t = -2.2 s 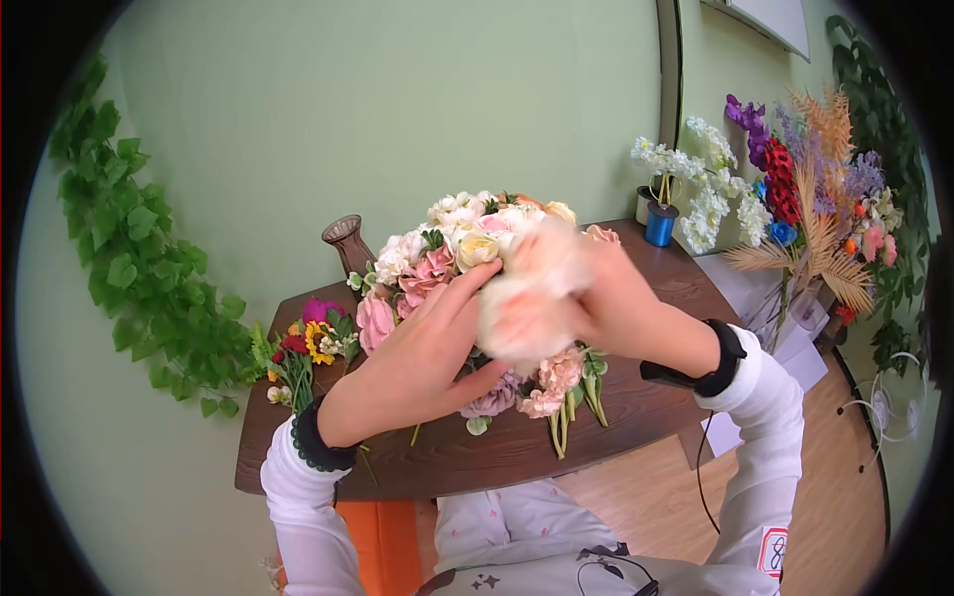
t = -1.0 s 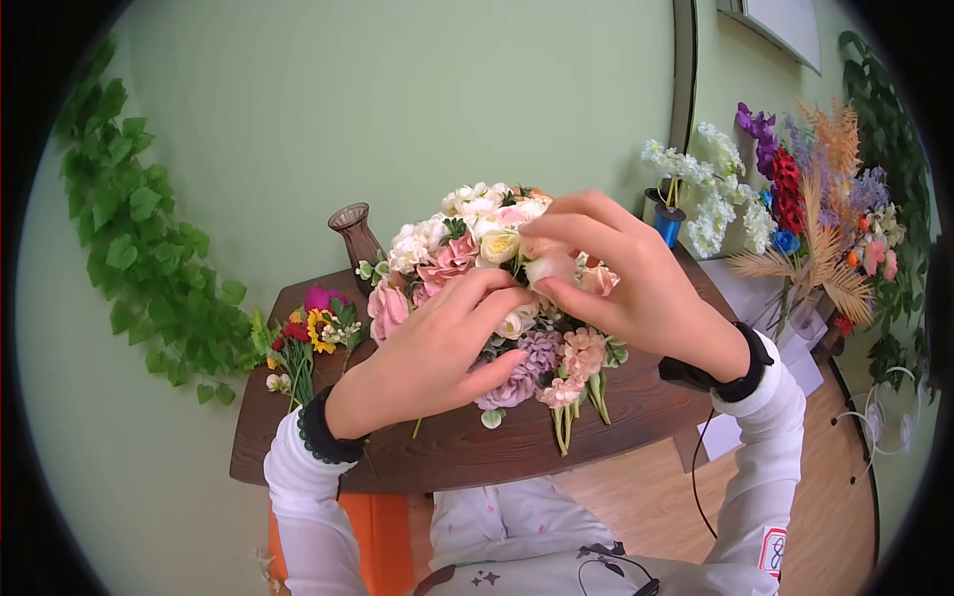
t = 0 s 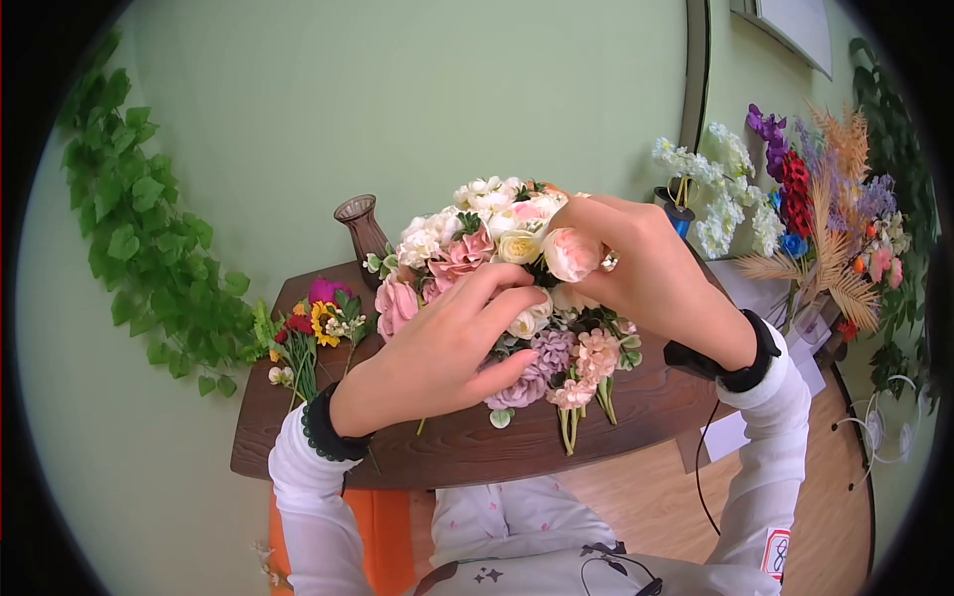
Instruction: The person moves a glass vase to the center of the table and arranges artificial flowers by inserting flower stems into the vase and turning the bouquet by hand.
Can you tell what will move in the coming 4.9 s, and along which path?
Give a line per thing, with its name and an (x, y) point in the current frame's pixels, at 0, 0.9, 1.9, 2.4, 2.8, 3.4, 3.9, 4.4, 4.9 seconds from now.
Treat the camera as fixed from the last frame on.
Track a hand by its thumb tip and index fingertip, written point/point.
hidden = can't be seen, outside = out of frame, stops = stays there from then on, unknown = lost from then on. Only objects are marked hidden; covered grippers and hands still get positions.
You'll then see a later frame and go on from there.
pink and white bouquet in vase: (501, 288) (508, 287) (502, 290) (497, 281) (496, 282) (489, 286) (484, 290) (480, 294) hidden
pale pink peony stem: (571, 259) (557, 278) (551, 268) hidden hidden hidden hidden hidden (572, 253)
left hand: (526, 357)/(540, 302) (514, 320)/(533, 274) unknown
right hand: (573, 260)/(571, 237) (563, 281)/(558, 259) (521, 269)/(511, 212) (529, 260)/(516, 237) (532, 271)/(518, 243) (541, 258)/(526, 216) (442, 227)/(442, 205) (448, 227)/(463, 220) (493, 145)/(488, 160)

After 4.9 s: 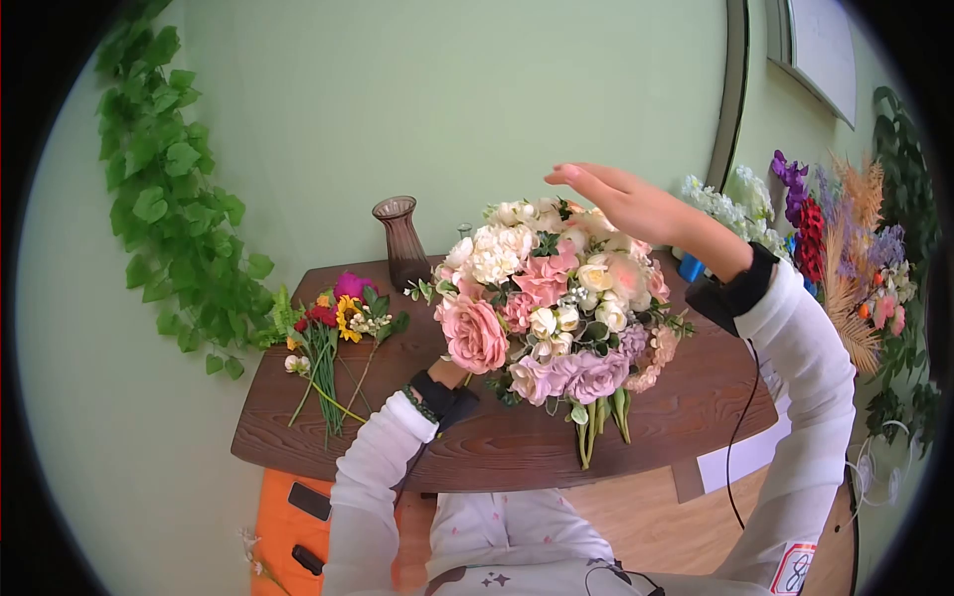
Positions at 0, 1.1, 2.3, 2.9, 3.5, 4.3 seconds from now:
pale pink peony stem: hidden (434, 330) (774, 337) (762, 288) (761, 287) (766, 312)
right hand: (571, 169)/(554, 180) (742, 324)/(709, 326) (863, 332)/(839, 316) (830, 296)/(792, 271) (829, 288)/(788, 266) (816, 313)/(777, 288)

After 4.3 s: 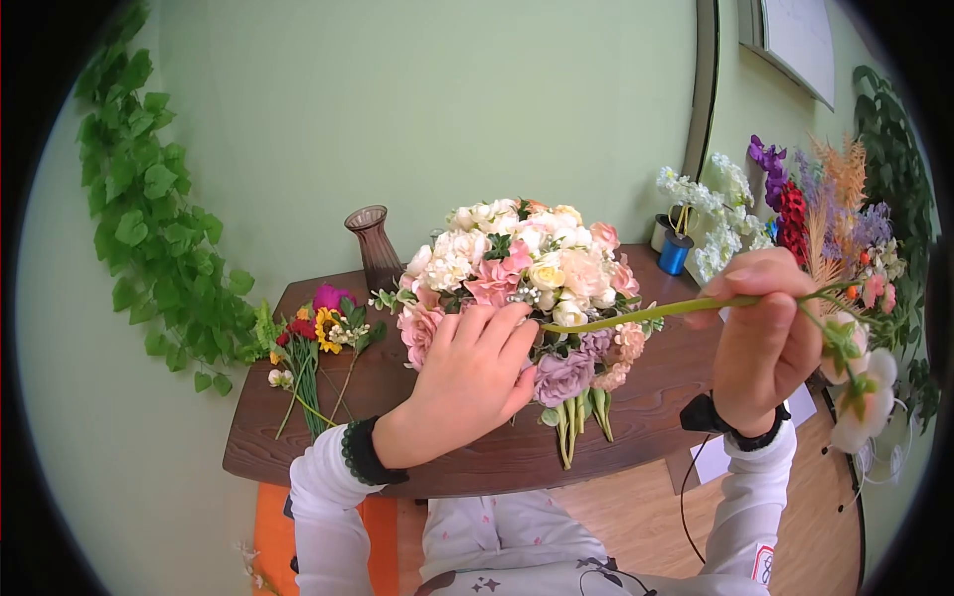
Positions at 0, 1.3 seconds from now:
pale pink peony stem: (738, 301) (644, 410)
right hand: (781, 302)/(734, 276) (603, 355)/(590, 327)

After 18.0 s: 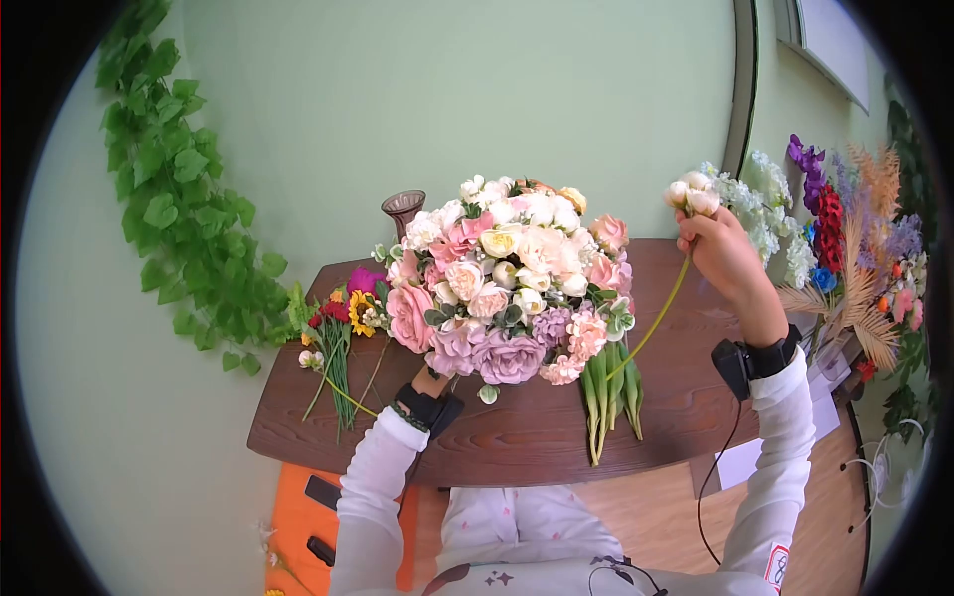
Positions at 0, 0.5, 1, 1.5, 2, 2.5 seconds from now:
pale pink peony stem: (687, 261) (685, 299) (728, 272) (777, 263) (746, 249) (698, 260)
right hand: (684, 198)/(674, 208) (674, 260)/(658, 262) (732, 248)/(714, 242) (804, 228)/(774, 223) (800, 241)/(773, 220) (741, 253)/(715, 228)

